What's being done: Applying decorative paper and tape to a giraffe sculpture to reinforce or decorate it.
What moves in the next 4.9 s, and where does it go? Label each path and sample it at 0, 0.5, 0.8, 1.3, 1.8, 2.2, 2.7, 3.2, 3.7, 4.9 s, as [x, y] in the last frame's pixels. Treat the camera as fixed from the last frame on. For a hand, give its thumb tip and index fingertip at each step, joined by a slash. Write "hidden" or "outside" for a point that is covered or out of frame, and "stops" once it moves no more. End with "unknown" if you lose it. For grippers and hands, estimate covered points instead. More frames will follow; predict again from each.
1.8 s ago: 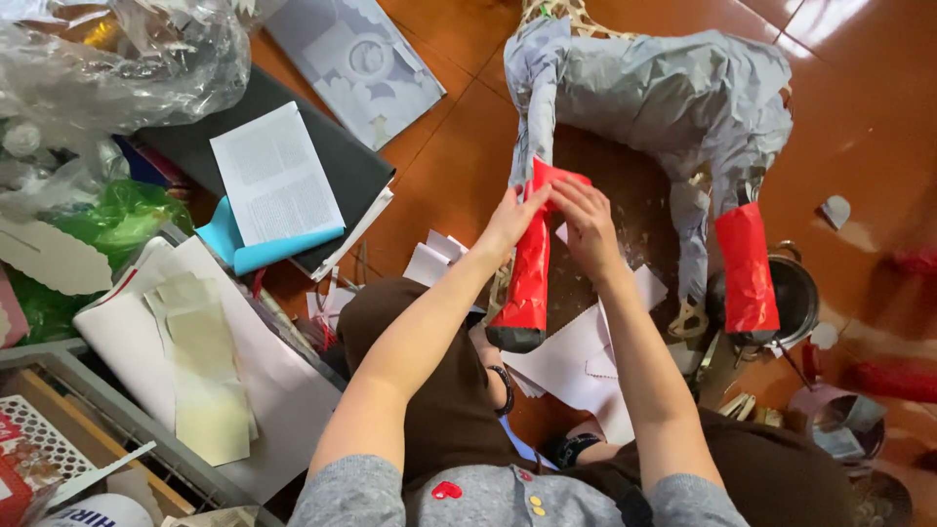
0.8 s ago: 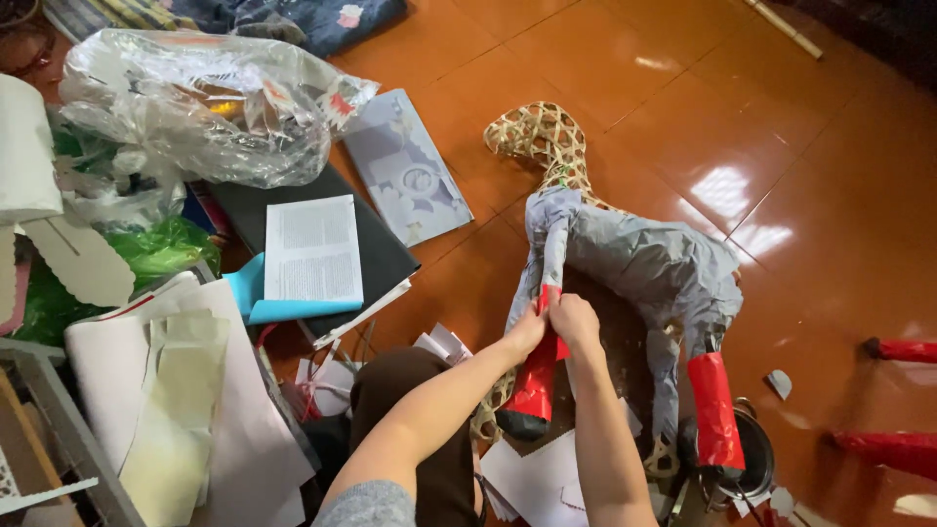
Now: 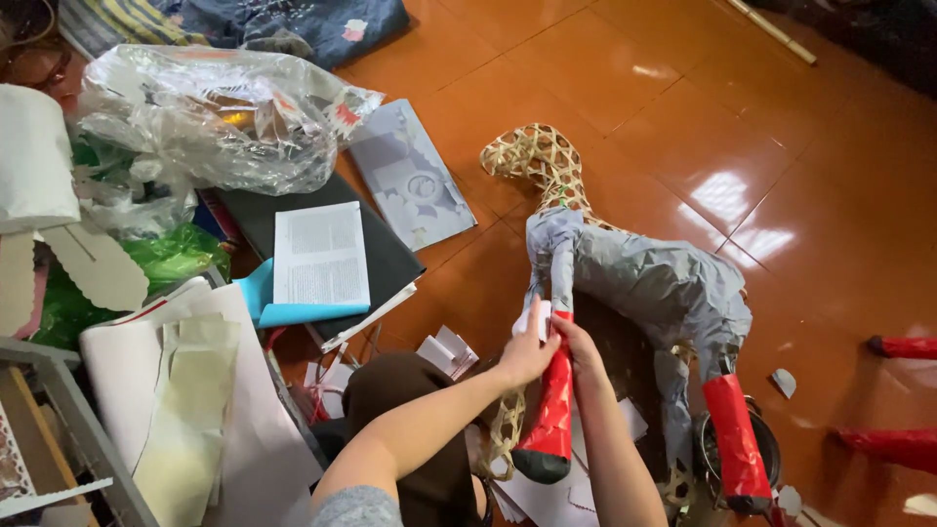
red paper strip with white backing: [548, 322] [540, 236] [630, 265] [574, 310] [583, 344] [564, 331] [524, 263] [556, 283] [593, 330] [570, 268]
left hand: [557, 338]/[535, 299] [601, 249]/[608, 213] [632, 329]/[645, 280] [577, 331]/[553, 314] [569, 342]/[540, 321] [571, 343]/[547, 321] [558, 264]/[552, 227] [570, 331]/[541, 305] [565, 340]/[544, 318] [572, 297]/[549, 262]
right hand: [544, 315]/[544, 319] [543, 335]/[547, 329] [581, 325]/[577, 332] [571, 325]/[564, 330] [595, 352]/[581, 366] [540, 321]/[539, 327] [544, 328]/[565, 305] [571, 333]/[568, 340] [572, 322]/[567, 319] [574, 310]/[570, 317]

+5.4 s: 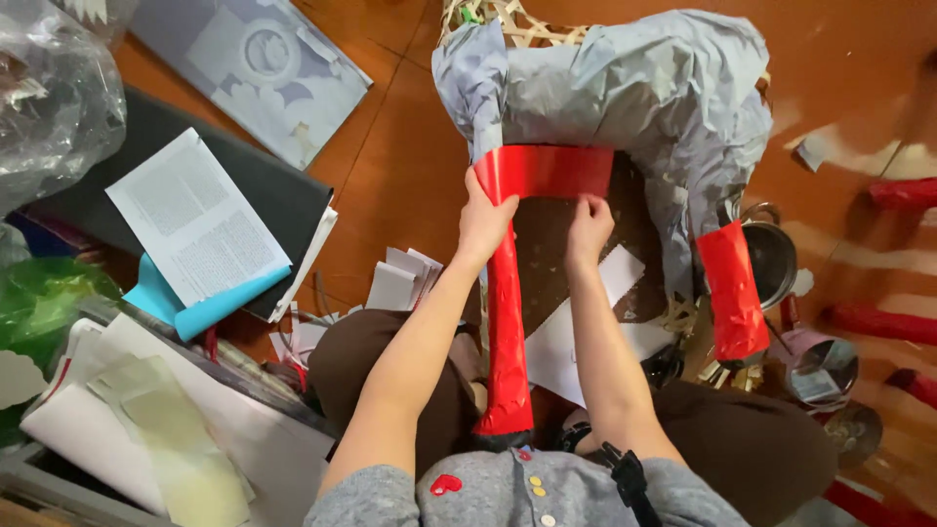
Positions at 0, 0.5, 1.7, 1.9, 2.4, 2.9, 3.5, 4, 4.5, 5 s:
woven bamboo giraffe sculpture with grey and red paper: [608, 95] [597, 89] [612, 93] [611, 96] [610, 87] [638, 88] [634, 83] [638, 83] [630, 76] [615, 65]
red paper strip with white backing: [542, 171] [448, 163] [529, 136] [508, 142] [466, 136] [493, 115] [502, 111] [503, 107] [486, 102] [478, 94]
thin glue brush: hidden hidden hidden hidden hidden hidden hidden [691, 309] [578, 194] [493, 146]
left hand: [515, 196]/[477, 165] [518, 188]/[467, 160] [519, 157]/[483, 134] [515, 160]/[480, 140] [489, 138]/[436, 116] [476, 132]/[455, 87] [512, 130]/[490, 93] [506, 112]/[494, 98] [475, 100]/[467, 75] [429, 85]/[460, 70]
right hand: [574, 197]/[572, 188] [475, 156]/[475, 157] [527, 150]/[553, 153] [528, 147]/[536, 147] [471, 120]/[476, 117] [622, 229]/[634, 206] [743, 315]/[746, 312] [688, 320]/[685, 313] [592, 253]/[589, 233] [540, 190]/[527, 173]

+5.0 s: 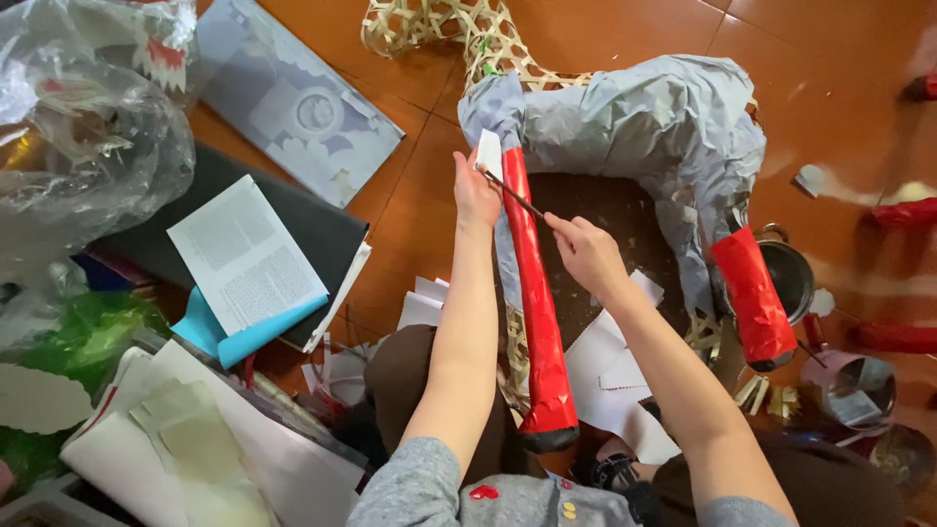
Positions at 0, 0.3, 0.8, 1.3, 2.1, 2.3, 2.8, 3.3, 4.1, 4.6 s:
woven bamboo giraffe sculpture with grey and red paper: [615, 129] [614, 132] [613, 135] [598, 123] [627, 117] [624, 122] [625, 122] [627, 126] [625, 122] [618, 45]
red paper strip with white backing: [498, 158] [500, 163] [505, 164] [502, 144] [519, 146] [521, 149] [517, 150] [526, 152] [540, 137] [540, 41]
thin glue brush: [515, 196] [517, 167] [782, 238] hidden hidden hidden hidden hidden hidden hidden
left hand: [455, 153]/[482, 140] [478, 154]/[482, 139] [493, 141]/[500, 135] [475, 135]/[506, 124] [532, 148]/[499, 150] [534, 149]/[517, 152] [527, 152]/[502, 146] [526, 153]/[501, 142] [517, 229]/[485, 209] [476, 323]/[514, 316]
right hand: [559, 232]/[546, 218] [550, 204]/[541, 186] [792, 263]/[792, 243] [704, 207]/[706, 199] [529, 135]/[534, 145] [534, 137]/[535, 149] [522, 130]/[527, 153] [526, 119]/[528, 147] [619, 298]/[567, 298] [728, 288]/[649, 298]

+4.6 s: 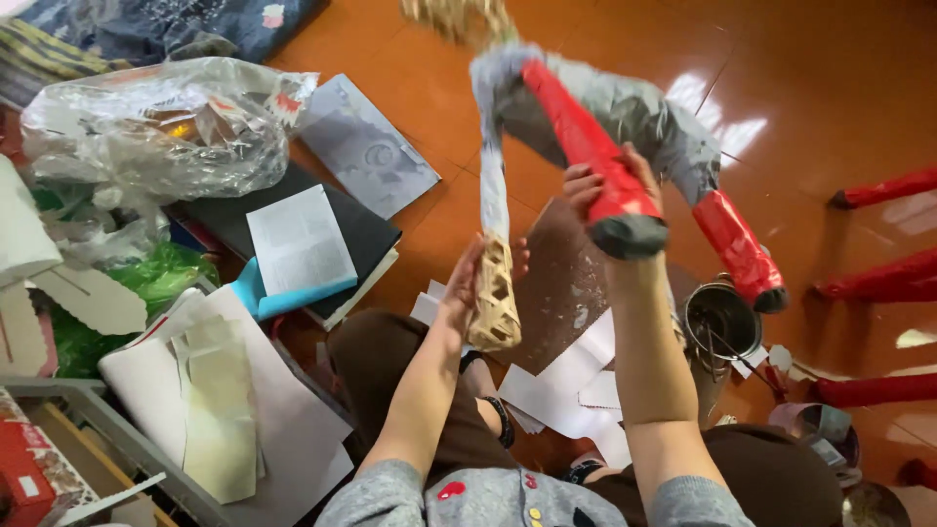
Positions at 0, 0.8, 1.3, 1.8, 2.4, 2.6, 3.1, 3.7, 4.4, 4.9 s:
woven bamboo giraffe sculpture with grey and red paper: [600, 117] [493, 104] [523, 119] [533, 138] [508, 175] stops
red paper strip with white backing: [545, 85] [553, 175] [580, 200] [578, 206] [575, 214] stops
left hand: [483, 233]/[510, 236] [586, 219]/[564, 190] [610, 225]/[592, 205] [595, 238]/[577, 203] [734, 456]/[744, 448] [719, 441]/[732, 441] [726, 444]/[743, 450] [459, 270]/[458, 256] [341, 385]/[346, 376] [359, 380]/[360, 379]
right hand: [623, 147]/[587, 167] [533, 326]/[538, 315] [532, 319]/[541, 308] [676, 346]/[684, 326] outside outside outside [864, 459]/[847, 448] [743, 373]/[730, 361] [682, 355]/[677, 356]

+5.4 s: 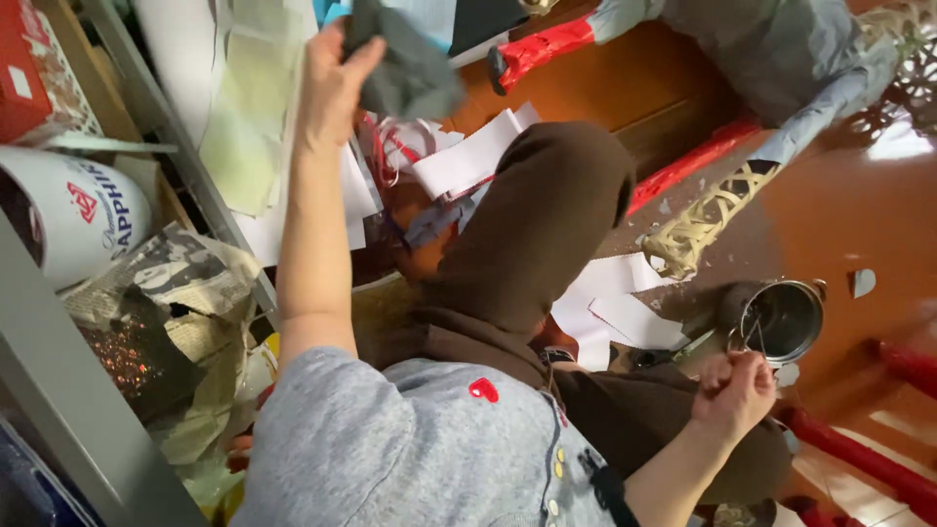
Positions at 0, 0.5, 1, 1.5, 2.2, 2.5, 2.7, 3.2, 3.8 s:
woven bamboo giraffe sculpture with grey and red paper: [776, 51] [776, 51] [776, 51] [776, 51] [776, 51] [776, 51] [776, 51] [822, 10] outside
black paper piece: [403, 66] [592, 349] [617, 264] [627, 249] [652, 232] [650, 234] [653, 230] [656, 254] [662, 254]
left hand: [385, 48]/[386, 37] [598, 306]/[607, 304] [595, 231]/[609, 211] [623, 215]/[624, 225] [639, 237]/[647, 228] [657, 250]/[645, 219] [675, 247]/[663, 226] [685, 238]/[673, 216] [705, 236]/[705, 216]
right hand: [756, 351]/[732, 363] [657, 329]/[641, 293] [654, 292]/[665, 292] [652, 291]/[662, 286] [694, 246]/[696, 253] [698, 245]/[701, 253] [698, 242]/[700, 251] [689, 239]/[701, 239] [703, 234]/[705, 236]

